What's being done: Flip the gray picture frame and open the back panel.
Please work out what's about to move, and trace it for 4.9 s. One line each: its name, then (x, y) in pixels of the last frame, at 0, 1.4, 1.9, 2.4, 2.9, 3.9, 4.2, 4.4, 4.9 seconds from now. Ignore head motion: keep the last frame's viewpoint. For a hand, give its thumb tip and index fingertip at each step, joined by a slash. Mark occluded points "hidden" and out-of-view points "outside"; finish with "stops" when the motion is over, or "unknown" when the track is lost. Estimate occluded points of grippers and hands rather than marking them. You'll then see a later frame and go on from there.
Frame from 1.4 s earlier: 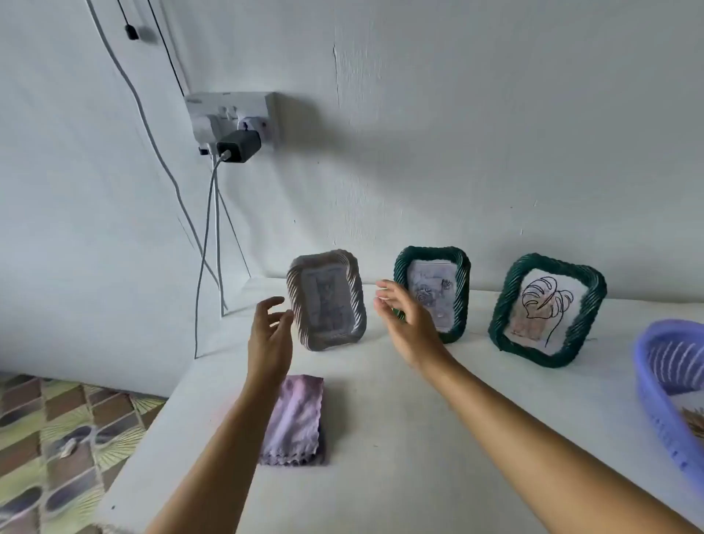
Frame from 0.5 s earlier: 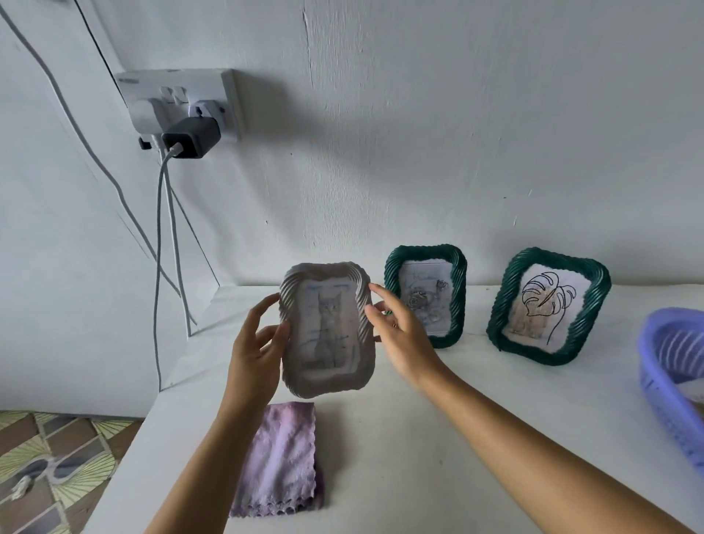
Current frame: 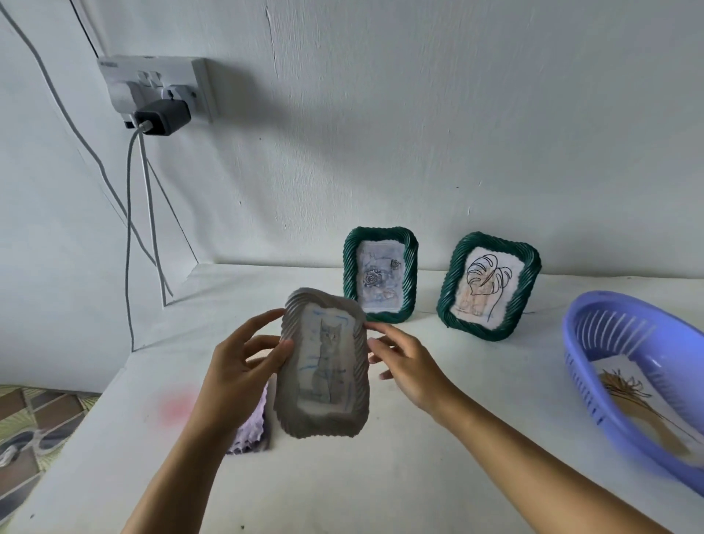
gray picture frame: (322, 363) (387, 418) (404, 420) stops
brown cardboard back panel: hidden (387, 420) (402, 419) stops
left hand: (290, 344)/(288, 313) (380, 423)/(380, 383) (395, 416)/(375, 380) (390, 417)/(370, 375) (391, 414)/(368, 368) (384, 404)/(369, 358) (380, 450)/(390, 413) (379, 457)/(387, 416) (375, 455)/(385, 416)
right hand: (371, 338)/(360, 325) (419, 397)/(410, 378) (438, 394)/(427, 371) (438, 394)/(425, 370) (423, 394)/(425, 370) (429, 390)/(429, 366) (440, 433)/(432, 408) (439, 444)/(431, 417) (437, 453)/(433, 424)

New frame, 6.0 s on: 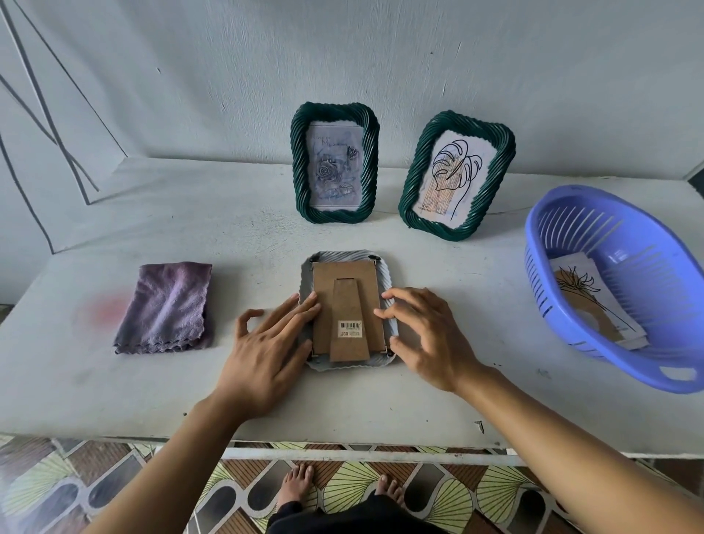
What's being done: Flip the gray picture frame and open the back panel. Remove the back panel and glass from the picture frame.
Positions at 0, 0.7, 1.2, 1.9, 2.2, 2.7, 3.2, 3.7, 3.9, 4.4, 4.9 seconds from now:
brown cardboard back panel: (348, 309) (348, 309) (359, 308) (358, 308) (354, 304) (253, 278) (268, 315) (272, 320) stops
left hand: (308, 340)/(318, 305) (352, 304)/(342, 285) (376, 302)/(357, 293) (366, 296)/(363, 278) (362, 288)/(359, 271) (252, 252)/(262, 245) (289, 300)/(283, 292) (297, 293)/(288, 291) (329, 289)/(320, 267) (343, 288)/(331, 257) (345, 291)/(330, 263)
right hand: (393, 336)/(381, 317) (394, 305)/(385, 289) (402, 308)/(397, 295) (400, 310)/(392, 283) (399, 310)/(386, 289) (397, 305)/(385, 293) (392, 307)/(384, 292) (392, 310)/(385, 292) (392, 310)/(386, 289) (391, 300)/(388, 281) (389, 302)/(387, 285)

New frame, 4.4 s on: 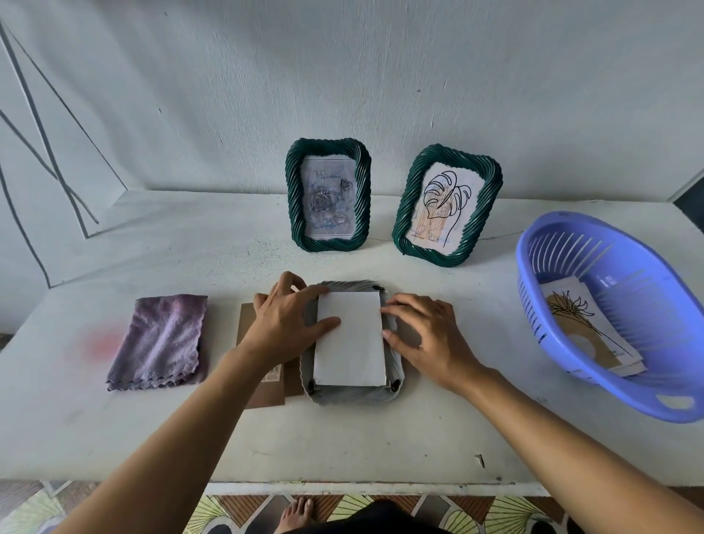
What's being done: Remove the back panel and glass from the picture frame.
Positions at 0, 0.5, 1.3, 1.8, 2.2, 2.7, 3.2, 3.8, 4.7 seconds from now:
white sheet with cat picture: (350, 338) (350, 338) (351, 338) (382, 321) (455, 312) (507, 326) (521, 336) (518, 334) (512, 339)
purple plastic basket: (613, 314) (613, 314) (613, 314) (613, 314) (613, 314) (637, 308) (636, 310) (618, 316) (610, 321)
left hand: (338, 317)/(326, 286) (340, 321)/(325, 292) (334, 309)/(321, 300) (356, 276)/(355, 273) (425, 271)/(424, 269) (470, 294)/(469, 288) (495, 330)/(497, 312) (502, 346)/(497, 313) (503, 302)/(495, 292)
right hand: (386, 329)/(383, 310) (385, 332)/(382, 313) (386, 330)/(383, 314) (482, 280)/(477, 263) (527, 314)/(520, 279) (567, 293)/(574, 257) (562, 295)/(566, 260) (533, 311)/(536, 275) (615, 270)/(610, 267)

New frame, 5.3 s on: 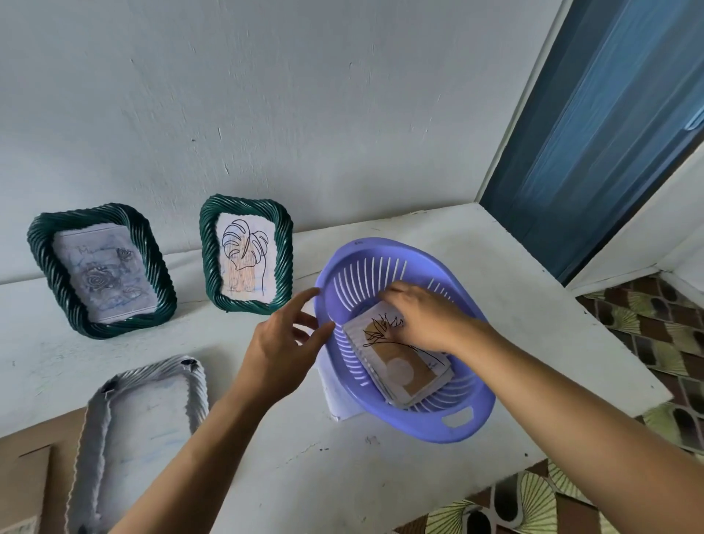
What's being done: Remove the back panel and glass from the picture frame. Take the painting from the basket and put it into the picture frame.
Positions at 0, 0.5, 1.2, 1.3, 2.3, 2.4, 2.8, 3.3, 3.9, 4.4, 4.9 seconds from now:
brown cardboard back panel: (31, 484) (31, 484) (31, 484) (31, 484) (31, 484) (31, 484) (31, 484) (31, 484) (31, 484) (31, 484) (26, 501)
flower painting card: (397, 353) (395, 351) (351, 302) (316, 309) (27, 487) (31, 485) (50, 484) (47, 484) (41, 486) (24, 499) (20, 506)
left hand: (331, 322)/(324, 289) (332, 321)/(320, 283) (314, 315)/(314, 294) (303, 315)/(308, 292) (116, 439)/(81, 398) (122, 443)/(84, 396) (114, 460)/(101, 400) (100, 470)/(108, 425) (102, 470)/(111, 424) (96, 472)/(110, 425) (57, 501)/(44, 470)
right hand: (387, 330)/(379, 296) (387, 327)/(384, 298) (377, 253)/(378, 258) (348, 258)/(350, 261) (164, 426)/(161, 392) (170, 425)/(167, 392) (182, 423)/(170, 402) (174, 432)/(175, 404) (176, 428)/(176, 402) (166, 443)/(175, 400) (164, 443)/(174, 399)

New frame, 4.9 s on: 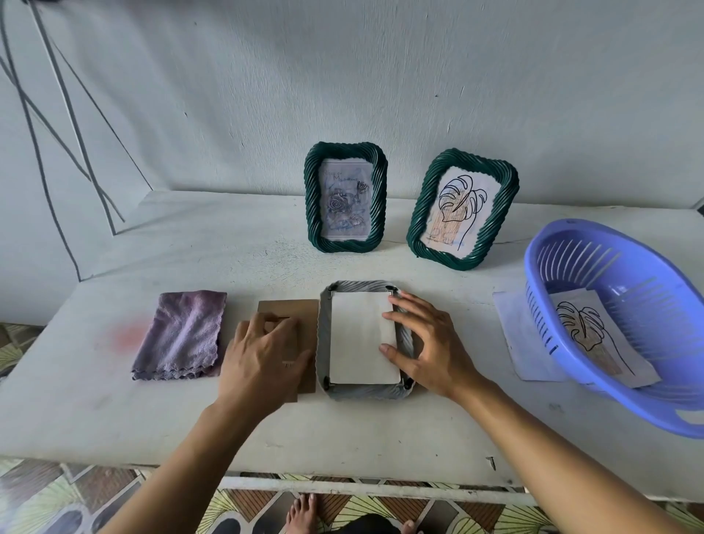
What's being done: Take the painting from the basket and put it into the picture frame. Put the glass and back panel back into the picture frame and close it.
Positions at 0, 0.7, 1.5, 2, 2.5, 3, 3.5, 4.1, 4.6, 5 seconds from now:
brown cardboard back panel: (285, 348) (286, 337) (349, 344) (358, 340) (363, 337) stops
left hand: (313, 354)/(298, 331) (286, 327)/(296, 301) (360, 337)/(350, 339) (373, 328)/(357, 336) (367, 319)/(365, 319) (346, 394)/(346, 332) (348, 389)/(339, 341) (355, 391)/(338, 343) (344, 367)/(341, 345) (337, 336)/(336, 325)
right hand: (383, 342)/(384, 313) (382, 343)/(384, 313) (382, 341)/(385, 309) (394, 335)/(393, 299) (396, 333)/(393, 305) (399, 336)/(397, 315) (401, 349)/(397, 329) (399, 348)/(400, 330) (400, 344)/(400, 340) (401, 341)/(399, 339)

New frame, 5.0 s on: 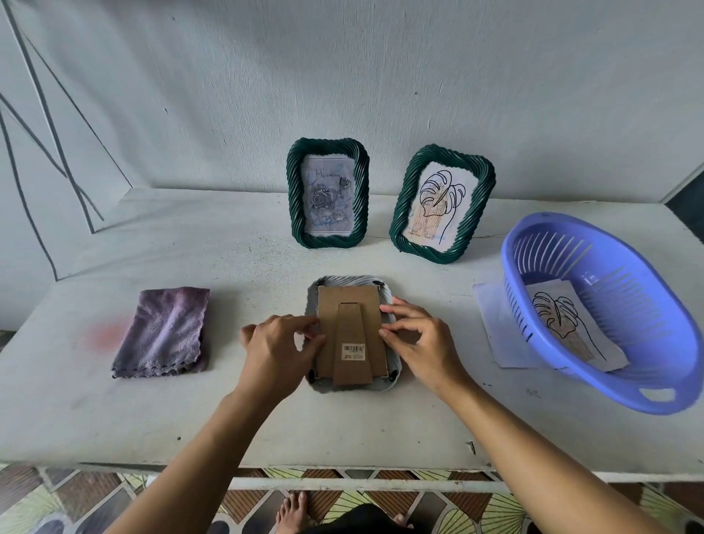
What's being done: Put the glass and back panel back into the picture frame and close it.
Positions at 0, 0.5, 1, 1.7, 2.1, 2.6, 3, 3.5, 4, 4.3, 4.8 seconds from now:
left hand: (321, 329)/(319, 319) (322, 322)/(318, 317) (318, 328)/(316, 325) (328, 295)/(322, 283) (327, 294)/(321, 281) (327, 291)/(321, 281) (327, 291)/(323, 282) (320, 280)/(322, 279) (330, 291)/(322, 280) stops
right hand: (384, 333)/(382, 331) (381, 335)/(382, 331) (381, 335)/(383, 338) (370, 295)/(373, 283) stops

